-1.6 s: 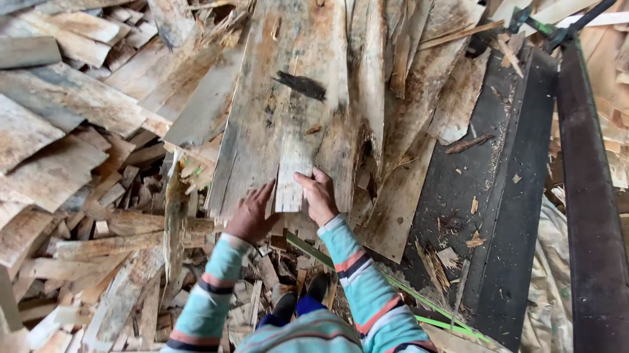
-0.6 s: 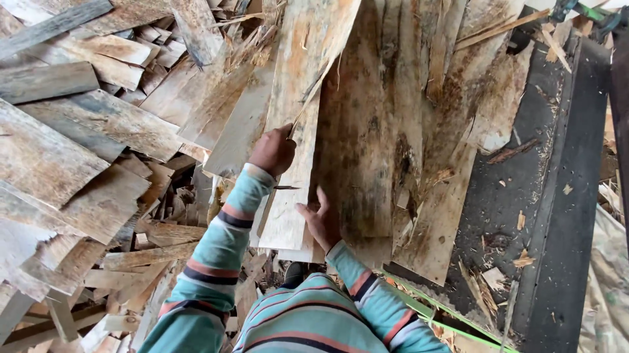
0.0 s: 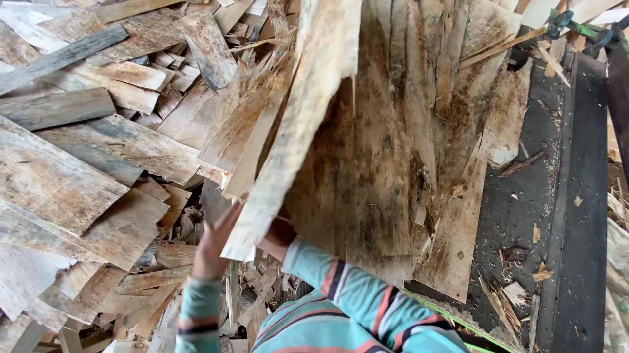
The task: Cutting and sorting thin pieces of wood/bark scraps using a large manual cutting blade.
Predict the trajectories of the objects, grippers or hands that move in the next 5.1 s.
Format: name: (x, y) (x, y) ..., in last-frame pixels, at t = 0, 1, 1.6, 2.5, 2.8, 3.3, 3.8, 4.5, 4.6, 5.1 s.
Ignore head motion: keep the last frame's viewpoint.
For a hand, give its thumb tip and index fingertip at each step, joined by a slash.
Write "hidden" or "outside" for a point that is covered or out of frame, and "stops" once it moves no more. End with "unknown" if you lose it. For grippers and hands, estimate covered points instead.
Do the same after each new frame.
large stained veneer sheet with a hole: (329, 132) (307, 139) (316, 146) (314, 143) (320, 145) (338, 155) (409, 171) (391, 177) (399, 184) (416, 217)
left hand: (201, 218)/(240, 199) (248, 245)/(252, 244) (244, 249)/(249, 248) (259, 254)/(262, 252) (270, 255)/(272, 256) (287, 272)/(292, 268) (326, 294)/(335, 276) (350, 294)/(344, 300) (352, 298)/(349, 301) (383, 337)/(378, 336)
right hand: (242, 230)/(238, 217) (378, 231)/(405, 213) (402, 229)/(408, 222) (402, 207)/(399, 205) (407, 199)/(414, 194) (455, 225)/(454, 218) (513, 280)/(520, 303) (479, 295)/(486, 291) (497, 298)/(491, 291) (513, 352)/(512, 344)

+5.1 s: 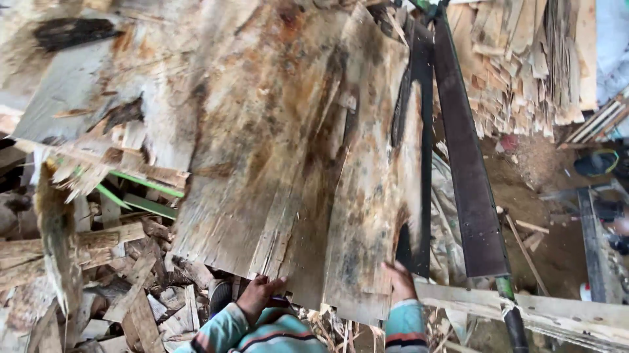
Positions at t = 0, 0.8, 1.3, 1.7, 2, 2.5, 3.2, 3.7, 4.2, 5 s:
large stained veneer sheet with a hole: (300, 167) (300, 183) (300, 195) (313, 187) (308, 187) (320, 195) (322, 191) (326, 188) (308, 177) (328, 183)
long cutting blade with green spine and black handle: (469, 167) (469, 167) (469, 167) (469, 167) (469, 167) (469, 167) (469, 167) (461, 183) (461, 179) (466, 181)
left hand: (278, 276)/(275, 278) (255, 295)/(264, 293) (272, 316)/(284, 315) (295, 315)/(296, 320) (301, 320)/(299, 326) (295, 352)/(311, 336) (304, 341)/(316, 326) (305, 319)/(322, 304) (308, 337)/(310, 329) (229, 270)/(229, 262)
right hand: (384, 263)/(384, 258) (368, 278)/(367, 270) (381, 297)/(379, 290) (388, 290)/(386, 283) (460, 309)/(442, 291) (400, 300)/(395, 295) (488, 309)/(456, 298) (472, 330)/(472, 303) (481, 330)/(481, 297) (484, 325)/(483, 302)

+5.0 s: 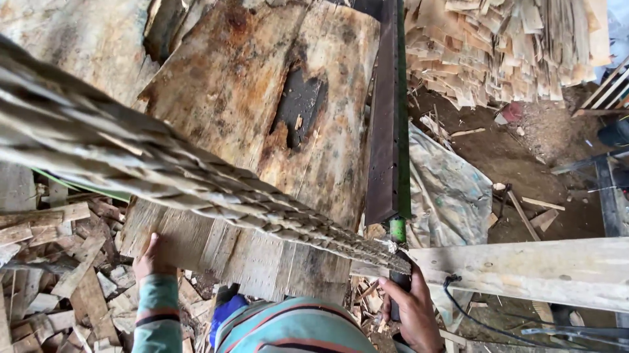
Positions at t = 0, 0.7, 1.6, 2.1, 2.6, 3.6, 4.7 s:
large stained veneer sheet with a hole: (265, 152) (261, 147) (265, 128) (263, 121) (261, 123) (257, 137) (261, 142)
long cutting blade with green spine and black handle: (389, 132) (389, 127) (388, 131) (387, 124) (368, 142) (383, 135) (383, 135)
left hand: (154, 236)/(160, 230) (153, 230)/(153, 226) (179, 193)/(179, 189) (174, 189)/(177, 186) (172, 192)/(176, 188) (184, 212)/(191, 208) (242, 257)/(246, 259)
right hand: (383, 277)/(393, 256) (381, 277)/(391, 257) (385, 284)/(393, 273) (384, 272)/(390, 262) (344, 286)/(353, 274) (327, 287)/(323, 275) (324, 251)/(320, 246)

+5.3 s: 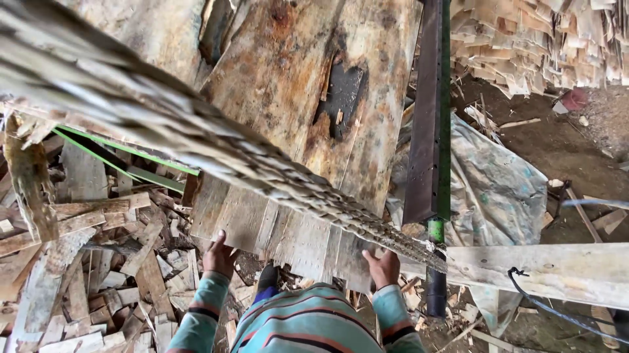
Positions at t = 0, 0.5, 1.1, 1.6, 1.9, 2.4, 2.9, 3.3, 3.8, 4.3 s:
large stained veneer sheet with a hole: (305, 142) (309, 139) (308, 127) (308, 140) (322, 144) (236, 135) (201, 129) (198, 123) (203, 119) (174, 124)
left hand: (221, 233)/(225, 230) (222, 235)/(217, 219) (303, 271)/(306, 230) (286, 260)/(300, 232) (310, 253)/(312, 233) (288, 255)/(283, 231) (167, 254)/(182, 234) (154, 240)/(167, 230) (142, 227)/(152, 220) (150, 247)/(159, 237)
right hand: (361, 252)/(377, 244) (366, 247)/(374, 232) (368, 249)/(375, 230) (362, 239)/(372, 213) (361, 210)/(383, 175) (200, 187)/(220, 109) (199, 205)/(215, 165) (274, 200)/(287, 197) (275, 169)/(283, 163) (189, 126)/(225, 89)

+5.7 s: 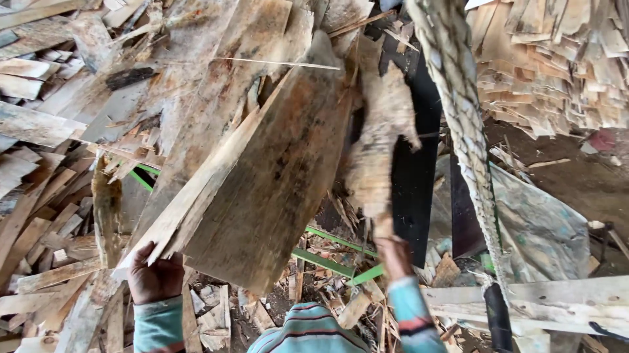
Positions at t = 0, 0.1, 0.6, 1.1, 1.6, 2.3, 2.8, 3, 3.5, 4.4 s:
large stained veneer sheet with a hole: (246, 157) (243, 156) (242, 170) (243, 170) (243, 170) (277, 180) (235, 159) (235, 152) (300, 161) (354, 190)
jagged veneer offcut with a narrow tail: (381, 142) (396, 149) (397, 177) (387, 195) (380, 175) (258, 135) (262, 167) (256, 143) (161, 83) (372, 182)
left hand: (149, 244)/(155, 239) (161, 254)/(164, 249) (192, 284)/(205, 282) (343, 225)/(360, 230) (356, 215)/(358, 211) (157, 198)/(172, 186) (233, 212)/(235, 207) (228, 212)/(221, 199) (129, 140)/(85, 131) (231, 233)/(252, 232)
right hand: (379, 240)/(380, 244) (403, 252)/(403, 255) (388, 259)/(394, 247) (378, 290)/(384, 267) (341, 291)/(347, 286) (302, 245)/(312, 243) (317, 237)/(319, 234) (325, 228)/(328, 221) (396, 240)/(401, 239) (415, 297)/(418, 290)

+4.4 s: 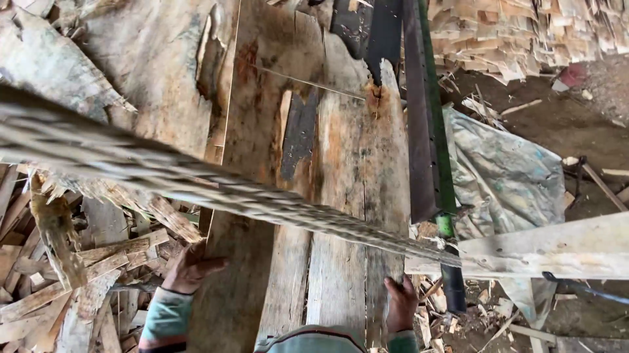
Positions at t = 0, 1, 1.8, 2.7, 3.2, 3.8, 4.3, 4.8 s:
large stained veneer sheet with a hole: (305, 186) (359, 186) (362, 178) (364, 138) (364, 138) (362, 137) (360, 154) (328, 164)
long cutting blade with green spine and black handle: (425, 127) (425, 127) (438, 133) (452, 130) (452, 131) (425, 135) (445, 132) (454, 124)
left hand: (188, 246)/(214, 240) (290, 249)/(289, 232) (307, 223)/(300, 207) (320, 184)/(317, 175) (321, 181)/(316, 172) (325, 174)/(322, 165) (296, 203)/(306, 195) (266, 220)/(268, 205)
right hand: (389, 280)/(394, 271) (441, 303)/(450, 298) (471, 283)/(475, 250) (488, 277)/(490, 246) (483, 278)/(485, 252) (427, 278)/(429, 263) (479, 271)/(465, 267) (379, 261)/(384, 250)

